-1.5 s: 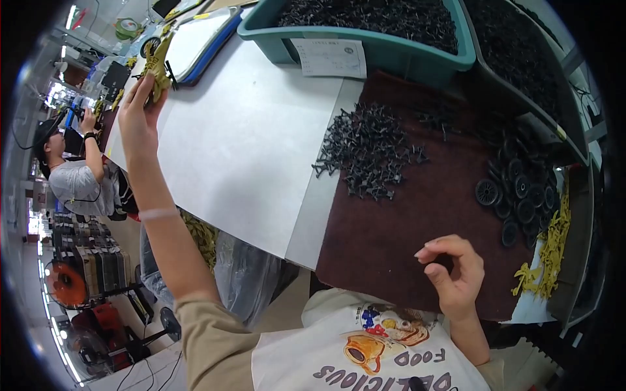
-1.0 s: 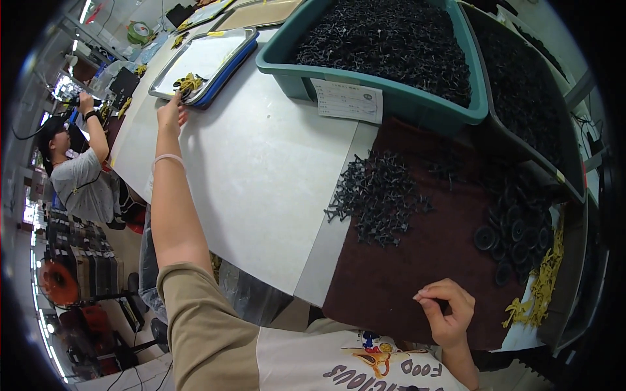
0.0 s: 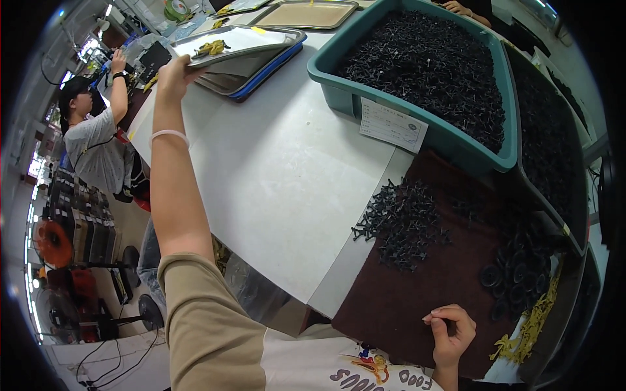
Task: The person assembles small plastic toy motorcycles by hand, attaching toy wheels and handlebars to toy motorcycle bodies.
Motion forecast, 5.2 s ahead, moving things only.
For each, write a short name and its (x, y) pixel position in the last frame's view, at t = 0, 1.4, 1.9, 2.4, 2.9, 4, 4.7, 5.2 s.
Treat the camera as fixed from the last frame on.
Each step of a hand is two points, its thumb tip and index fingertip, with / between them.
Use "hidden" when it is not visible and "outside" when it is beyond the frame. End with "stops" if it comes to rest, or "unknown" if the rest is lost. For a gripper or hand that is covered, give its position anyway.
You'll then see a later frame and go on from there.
assembled yellow toy motorcycle: (210, 49) (313, 165) stops
metal tray with white liner: (233, 44) (256, 201) stops
yellow motorcycle body half with axle pegs: hidden hidden hidden (210, 261) (368, 329) (413, 347) (425, 346) (497, 340)
yellow motorcycle body half with sockets: hidden hidden hidden (201, 262) (365, 325) (407, 346) (404, 349) (369, 348)
left hand: (189, 54)/(194, 59) (223, 272)/(212, 270) (226, 253)/(212, 248) (215, 274)/(211, 269) outside/(369, 310) (419, 356)/(433, 335) (429, 355)/(431, 328) (375, 338)/(386, 300)
right hand: (432, 316)/(434, 315) (434, 311)/(435, 307) (455, 303)/(452, 300) (455, 307)/(454, 303) (383, 354)/(386, 343) (414, 373)/(423, 360) (425, 379)/(448, 353) (529, 327)/(526, 314)

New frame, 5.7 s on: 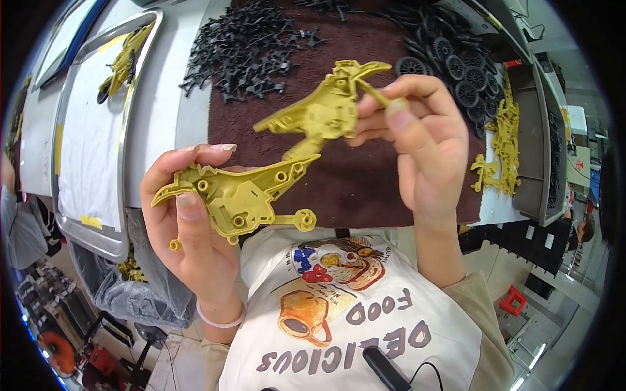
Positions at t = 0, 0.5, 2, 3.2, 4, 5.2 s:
yellow motorcycle body half with axle pegs: (323, 112) (306, 126) stops
yellow motorcycle body half with sockets: (238, 200) (217, 204) (410, 155) stops
black toy wheel: hidden hidden (419, 76) (404, 65) (275, 159) (261, 142)
black toy wheel: hidden hidden (488, 101) (487, 100) (441, 118) (362, 135)
left hand: (172, 201)/(185, 142) (158, 222)/(158, 157) (429, 88)/(434, 70) (401, 73)/(408, 53) (281, 185)/(255, 134) (272, 146)/(268, 119)
right hand: (396, 110)/(389, 89) (333, 188)/(343, 119) (485, 95)/(485, 88) (477, 97)/(483, 85) (435, 123)/(435, 105) (369, 138)/(364, 115)

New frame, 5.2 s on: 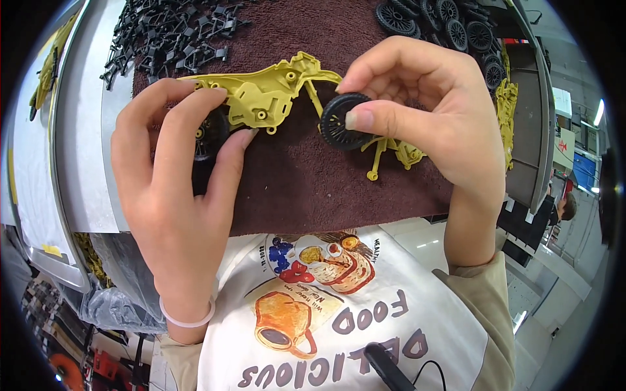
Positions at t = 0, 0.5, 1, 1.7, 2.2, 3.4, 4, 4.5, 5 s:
yellow motorcycle body half with axle pegs: (262, 98) (262, 102) (264, 98) (260, 100) (282, 103) (281, 110) (288, 114) (266, 118) (270, 138)
black toy wheel: (203, 135) (203, 136) (205, 136) (199, 139) hidden hidden hidden hidden (247, 180)
black toy wheel: (348, 121) (330, 131) (326, 128) (331, 131) (334, 131) (324, 134) (329, 141) (314, 136) (319, 142)
black toy handlebar: hidden hidden hidden outside outside (308, 63) (309, 67) (295, 61) (273, 73)
small black toy kickstand: hidden hidden hidden hidden hidden hidden hidden (313, 59) (330, 156)
left hand: (221, 135)/(210, 100) (226, 139)/(213, 101) (238, 156)/(215, 105) (163, 72)/(158, 39) (279, 139)/(276, 77) (285, 143)/(262, 89) (292, 152)/(268, 94) (254, 158)/(248, 90) (263, 164)/(263, 118)
right hand: (354, 119)/(347, 86) (339, 128)/(344, 106) (337, 120)/(354, 88) outside outside (331, 55)/(339, 48) (277, 15)/outside (342, 58)/(329, 23) (348, 160)/(336, 141)

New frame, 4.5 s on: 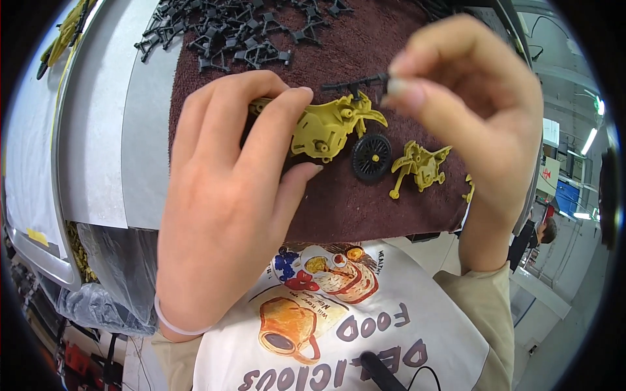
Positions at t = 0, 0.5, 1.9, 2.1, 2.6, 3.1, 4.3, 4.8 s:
yellow motorcycle body half with axle pegs: (321, 131) (332, 152) (322, 163) (327, 161) (342, 177) (344, 183) (354, 174) hidden
yellow motorcycle body half with sockets: (423, 165) (423, 165) (423, 165) (423, 165) (423, 165) (423, 165) (488, 176) (372, 155)
black toy wheel: hidden (298, 188) (290, 202) (295, 211) (314, 243) (315, 254) (285, 173) (288, 179)
black toy wheel: (373, 157) (384, 156) (375, 155) (378, 158) (391, 144) (399, 147) (392, 187) hidden
black toy handlebar: (354, 83) (341, 85) (322, 97) (339, 99) (309, 100) (310, 99) (370, 116) (369, 117)
small black toy kickstand: (387, 90) (367, 170) (370, 170) (367, 175) (366, 183) (369, 183) (352, 204) (353, 206)
left hand: (292, 167)/(308, 99) (307, 174)/(327, 131) (334, 183)/(309, 162) (330, 168)/(301, 156) (327, 150)/(308, 167) (314, 162)/(296, 169) (323, 144)/(309, 128) (325, 195)/(344, 119)
right hand: (413, 97)/(408, 63) (382, 181)/(378, 163) (378, 184)/(393, 172) (375, 193)/(391, 181) (368, 199)/(385, 181) (365, 196)/(376, 188) (472, 177)/(472, 131) (400, 172)/(411, 105)

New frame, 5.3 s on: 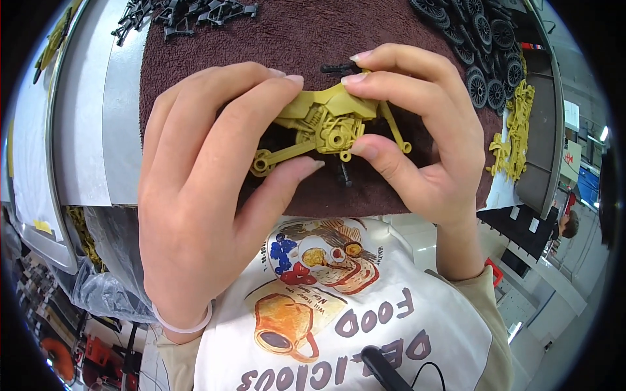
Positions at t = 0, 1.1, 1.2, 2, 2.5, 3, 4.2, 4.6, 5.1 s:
yellow motorcycle body half with axle pegs: hidden hidden hidden hidden hidden hidden (369, 118) (349, 121) (342, 124)
yellow motorcycle body half with sockets: (331, 119) (332, 119) (333, 121) (352, 120) (352, 116) (351, 113) (372, 108) (352, 113) (346, 116)
black toy wheel: (262, 149) (262, 149) (262, 149) (262, 149) (262, 149) (262, 149) (315, 128) (290, 137) (284, 142)
black toy wheel: hidden (390, 161) (390, 161) (390, 161) (390, 161) (390, 161) (416, 141) (400, 147) (397, 151)
black toy handlebar: (348, 67) (348, 67) (348, 67) (348, 67) (348, 67) (348, 67) (402, 61) (381, 63) (377, 66)
small black toy kickstand: (344, 173) (344, 173) (344, 173) (344, 173) (344, 173) (344, 173) (379, 158) (358, 166) (352, 170)
left hand: (264, 157)/(281, 91) (280, 159)/(276, 87) (281, 159)/(277, 88) (301, 162)/(294, 89) (312, 158)/(315, 89) (308, 141)/(319, 77) (323, 141)/(350, 76) (305, 146)/(322, 91) (294, 153)/(310, 101)
right hand: (360, 138)/(364, 81) (372, 138)/(376, 95) (372, 138)/(379, 94) (383, 140)/(396, 88) (383, 137)/(393, 91) (387, 137)/(395, 99) (412, 136)/(430, 86) (398, 141)/(408, 84) (387, 128)/(391, 80)

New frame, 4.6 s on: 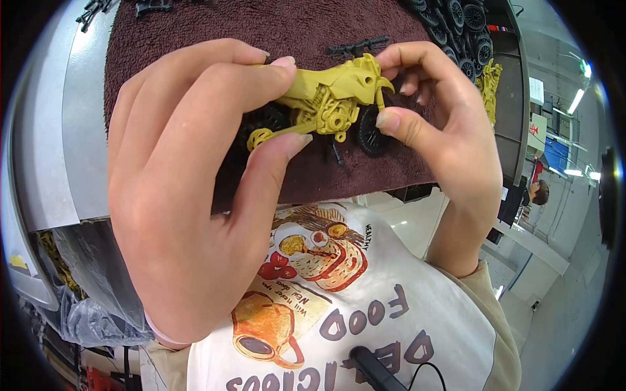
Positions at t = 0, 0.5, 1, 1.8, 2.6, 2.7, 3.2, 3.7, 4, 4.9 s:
yellow motorcycle body half with axle pegs: (323, 108) (316, 111) (307, 111) (303, 146) (319, 160) (321, 139) (383, 200) (384, 227) (383, 248) hidden
yellow motorcycle body half with sockets: (326, 99) (321, 103) (310, 104) (304, 177) (327, 190) (328, 172) (389, 156) (387, 191) (389, 223) hidden
black toy wheel: (262, 129) (256, 135) (244, 138) hidden (197, 232) (214, 220) (473, 161) (479, 217) (460, 268) hidden
black toy wheel: (377, 131) (374, 135) (367, 139) hidden hidden hidden (245, 220) (257, 225) hidden hidden
black toy handlebar: (356, 46) (352, 49) (341, 50) (440, 150) (426, 139) (424, 125) hidden hidden hidden hidden
small black toy kickstand: (335, 153) (330, 158) (318, 159) hidden hidden hidden (289, 207) (297, 221) (304, 259) hidden
left hand: (279, 137)/(299, 77) (269, 146)/(286, 88) (252, 139)/(264, 84) (318, 267)/(226, 125) (355, 266)/(182, 76) (407, 346)/(177, 41) (342, 239)/(271, 152) (350, 271)/(278, 188) (294, 230)/(322, 228) unknown
right hand: (373, 125)/(379, 67) (362, 113)/(362, 64) (335, 108)/(352, 70) (379, 227)/(400, 101) (362, 219)/(362, 78) (370, 218)/(363, 61) (336, 244)/(344, 117) (333, 277)/(353, 136) (319, 283)/(358, 185) (416, 275)/(369, 52)

